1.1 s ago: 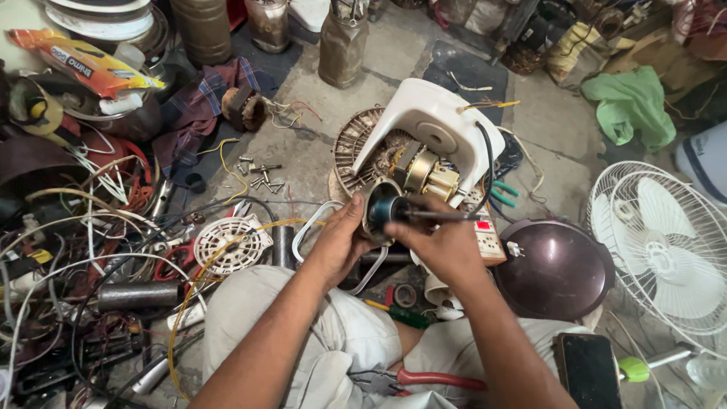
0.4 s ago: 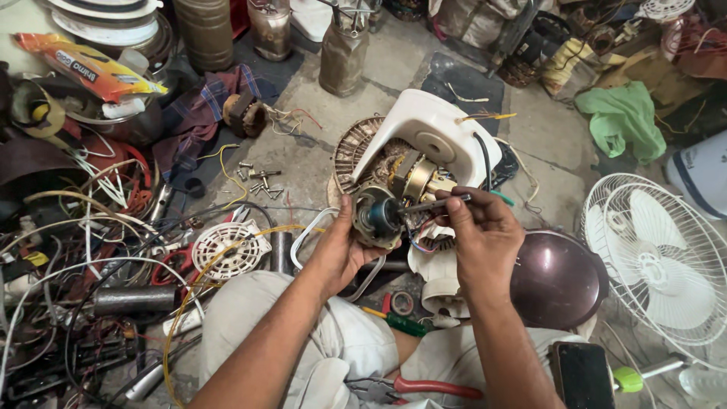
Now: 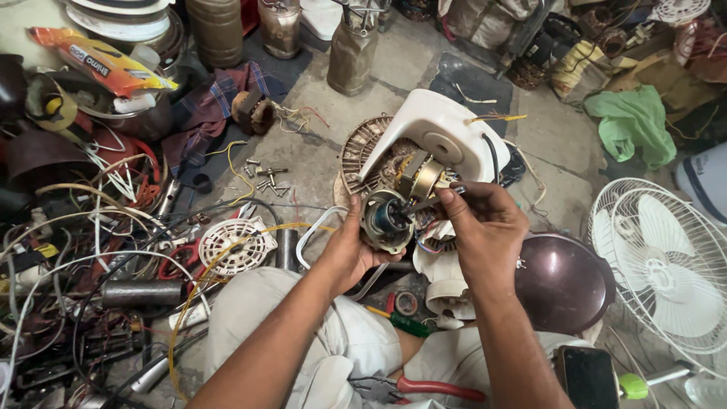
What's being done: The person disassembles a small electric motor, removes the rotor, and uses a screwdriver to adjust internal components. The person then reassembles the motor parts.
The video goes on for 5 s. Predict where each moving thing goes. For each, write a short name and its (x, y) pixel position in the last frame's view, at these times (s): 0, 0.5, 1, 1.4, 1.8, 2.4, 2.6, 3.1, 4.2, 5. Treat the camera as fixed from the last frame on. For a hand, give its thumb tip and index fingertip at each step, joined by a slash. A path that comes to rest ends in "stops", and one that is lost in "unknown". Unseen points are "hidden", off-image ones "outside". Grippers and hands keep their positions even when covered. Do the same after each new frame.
round metal motor end cover: (383, 222) (383, 226) (380, 222) (381, 220) (388, 219) (385, 220) (386, 218) (388, 217) (390, 214) (351, 203)
blue rotor with steel shaft: (404, 211) (400, 210) (396, 207) (402, 211) (413, 215) (408, 213) (408, 212) (416, 215) (424, 216) (489, 285)
left hand: (351, 197)/(394, 209) (350, 199)/(394, 213) (347, 199)/(391, 209) (358, 200)/(391, 207) (371, 205)/(396, 202) (361, 199)/(398, 208) (361, 201)/(395, 206) (372, 206)/(393, 198) (391, 224)/(390, 190) (316, 185)/(355, 192)
right hand: (446, 193)/(454, 188) (438, 186)/(437, 172) (412, 213)/(425, 187) (396, 235)/(412, 198) (405, 238)/(419, 199) (401, 236)/(418, 199) (416, 225)/(420, 204) (425, 222)/(429, 210) (412, 232)/(435, 198) (500, 286)/(491, 274)

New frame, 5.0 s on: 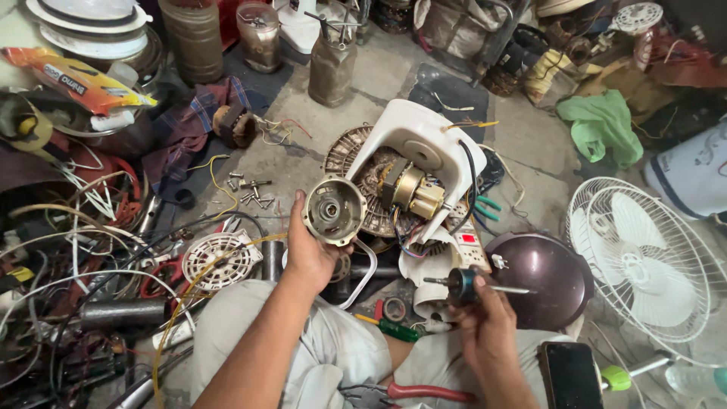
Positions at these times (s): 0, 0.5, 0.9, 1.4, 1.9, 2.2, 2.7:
round metal motor end cover: (334, 210) (348, 207) (349, 208) (343, 207) (352, 207) (354, 208) (362, 214)
blue rotor with steel shaft: (471, 284) (443, 313) (441, 312) (439, 313) (439, 312) (439, 312) (441, 321)
left hand: (298, 194)/(337, 200) (315, 193)/(343, 197) (313, 196)/(340, 197) (303, 194)/(346, 197) (332, 202)/(340, 201) (332, 202)/(345, 202) (338, 204)/(356, 203)
right hand: (481, 284)/(473, 273) (441, 310)/(441, 299) (441, 310)/(440, 298) (442, 310)/(441, 299) (441, 310)/(438, 299) (441, 310)/(438, 300) (445, 319)/(432, 297)

